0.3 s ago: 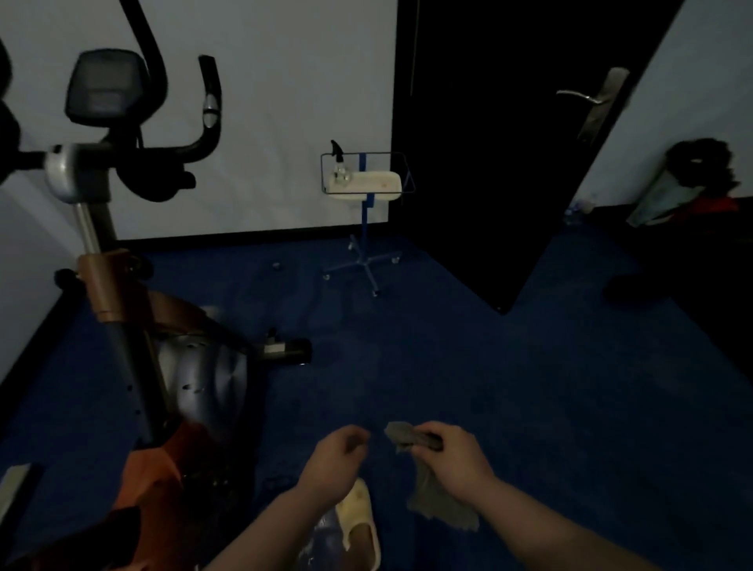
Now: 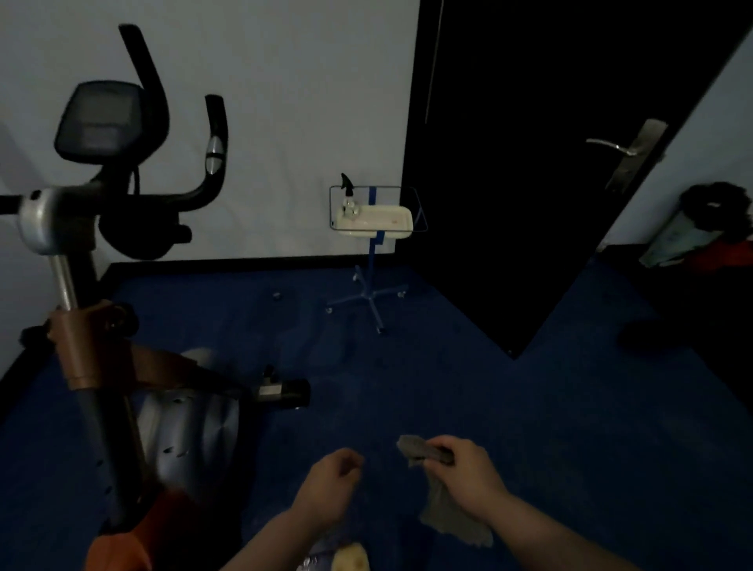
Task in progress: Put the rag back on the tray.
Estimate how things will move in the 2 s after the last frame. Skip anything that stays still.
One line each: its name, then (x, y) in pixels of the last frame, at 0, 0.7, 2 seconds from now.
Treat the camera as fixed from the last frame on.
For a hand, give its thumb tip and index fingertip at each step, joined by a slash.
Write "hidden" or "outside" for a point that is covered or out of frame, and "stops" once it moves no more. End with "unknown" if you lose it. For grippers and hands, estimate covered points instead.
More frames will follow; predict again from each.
gray cloth rag: (445, 497) (437, 321) (408, 227)
left hand: (357, 473)/(365, 470) (371, 327)/(378, 325) (363, 219)/(367, 217)
right hand: (424, 462)/(419, 448) (424, 301)/(421, 296) (404, 216)/(403, 216)

